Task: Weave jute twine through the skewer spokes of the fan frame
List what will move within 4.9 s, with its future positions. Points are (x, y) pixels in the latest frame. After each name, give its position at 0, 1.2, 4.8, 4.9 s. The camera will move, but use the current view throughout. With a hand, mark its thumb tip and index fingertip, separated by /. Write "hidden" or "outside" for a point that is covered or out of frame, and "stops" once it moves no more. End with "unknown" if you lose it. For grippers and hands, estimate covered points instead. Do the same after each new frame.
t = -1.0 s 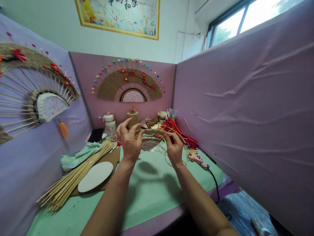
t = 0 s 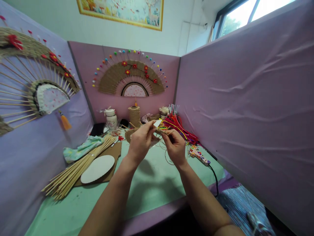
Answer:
semicircular skewer fan frame: (155, 135) (156, 136) (134, 132) (134, 132)
loose jute twine strand: (166, 153) (175, 151) hidden (179, 157)
left hand: (154, 130)/(156, 121) (157, 132)/(159, 130) (154, 140)/(154, 138) (154, 140)/(154, 138)
right hand: (163, 134)/(163, 135) (177, 134)/(178, 132) unknown

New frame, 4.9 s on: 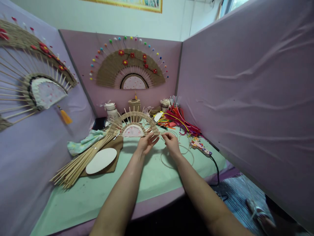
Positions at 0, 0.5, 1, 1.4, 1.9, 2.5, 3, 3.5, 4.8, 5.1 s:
semicircular skewer fan frame: (133, 125) (132, 123) (134, 121) (139, 122) (139, 122) (141, 123) (145, 126) (147, 133) (139, 122) (139, 122)
loose jute twine strand: (179, 149) (182, 148) (171, 149) (171, 150) (171, 150) (169, 152) (168, 155) (166, 156) (169, 151) (166, 139)
left hand: (154, 133)/(154, 130) (153, 133)/(154, 130) (155, 135)/(157, 131) (158, 137)/(161, 134) (158, 138)/(161, 134) (159, 139)/(160, 136) (158, 141)/(160, 136) (158, 138)/(158, 136) stops

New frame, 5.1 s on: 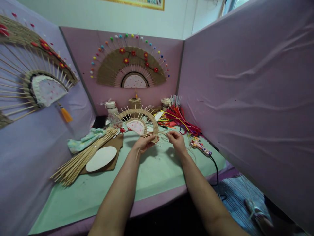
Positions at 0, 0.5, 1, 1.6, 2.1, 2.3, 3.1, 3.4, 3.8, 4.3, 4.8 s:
semicircular skewer fan frame: (139, 121) (147, 123) (151, 125) (150, 126) (151, 126) (153, 128) (155, 129) (155, 130) (156, 132) (158, 133) (159, 130)
loose jute twine strand: (166, 138) (167, 138) (169, 138) (169, 138) (171, 140) (172, 142) (173, 139) (174, 140) (174, 141) (175, 144) (178, 143)
left hand: (156, 136)/(156, 134) (158, 140)/(159, 136) (161, 142)/(163, 137) (157, 142)/(160, 135) (155, 145)/(159, 138) (156, 147)/(160, 139) (154, 146)/(158, 143) (151, 150)/(157, 146) (149, 154)/(156, 151) (149, 154)/(157, 151) (151, 147)/(158, 138)
right hand: (167, 134)/(167, 135) (170, 131)/(169, 133) (169, 132)/(168, 134) (169, 132)/(170, 133) (172, 131)/(173, 133) (173, 132)/(173, 134) (174, 132)/(173, 134) (174, 133)/(175, 135) (174, 135)/(173, 136) (175, 133)/(177, 133) (177, 128)/(175, 128)

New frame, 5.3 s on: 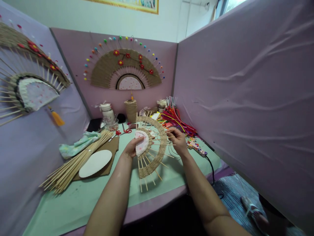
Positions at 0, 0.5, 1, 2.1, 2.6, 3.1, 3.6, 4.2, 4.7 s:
semicircular skewer fan frame: (151, 145) (147, 148) (147, 149) (153, 156) (154, 154) (155, 154) (158, 157) (161, 162) (163, 161)
loose jute twine strand: (171, 147) (173, 147) (174, 147) (177, 151) (177, 148) (178, 146) (181, 145) (184, 145) (182, 141)
left hand: (144, 137)/(149, 135) (143, 139)/(148, 138) (144, 141)/(149, 140) (149, 149)/(153, 147) (149, 145)/(154, 144) (149, 145)/(154, 144) (153, 149)/(158, 148) (157, 154)/(160, 153) (155, 140)/(160, 147)
right hand: (167, 132)/(166, 133) (167, 137)/(170, 136) (171, 137)/(170, 137) (177, 148)/(177, 149) (172, 138)/(172, 139) (174, 137)/(172, 139) (179, 136)/(181, 137) (181, 139)/(180, 140) (174, 134)/(174, 137)

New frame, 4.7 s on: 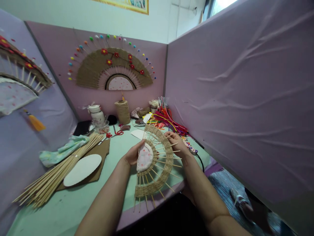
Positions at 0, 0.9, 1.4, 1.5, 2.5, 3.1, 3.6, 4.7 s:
semicircular skewer fan frame: (155, 162) (133, 173) (134, 179) (133, 179) (139, 184) (146, 187) (140, 193) (140, 200)
loose jute twine strand: (173, 142) (159, 147) (154, 145) (153, 145) (157, 138) stops
left hand: (146, 141)/(152, 148) (134, 147)/(138, 143) (137, 152)/(138, 150) (137, 153)/(139, 151) (141, 155)/(142, 155) (139, 148)/(144, 151) (142, 152)/(143, 150) (146, 158)/(147, 158)
right hand: (164, 134)/(165, 138) (149, 136)/(149, 135) (150, 137)/(151, 139) (150, 137)/(151, 138) (148, 141)/(149, 143) (143, 144)/(145, 146) (143, 145)/(143, 146) (143, 148)/(143, 149)

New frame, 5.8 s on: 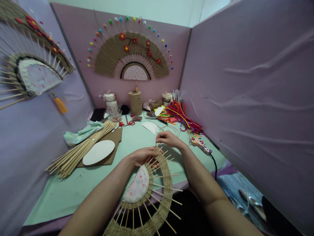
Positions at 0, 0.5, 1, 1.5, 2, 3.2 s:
semicircular skewer fan frame: (149, 192) (150, 189) (151, 187) (152, 185) (152, 184) (153, 182)
left hand: (160, 153)/(162, 153) (158, 150)/(160, 150) (159, 147)/(158, 148) (158, 144)/(153, 140) (158, 143)/(152, 139) (152, 138)/(153, 138)
right hand: (155, 142)/(157, 143) (158, 142)/(160, 143) (159, 138)/(158, 143) (160, 136)/(159, 143) stops

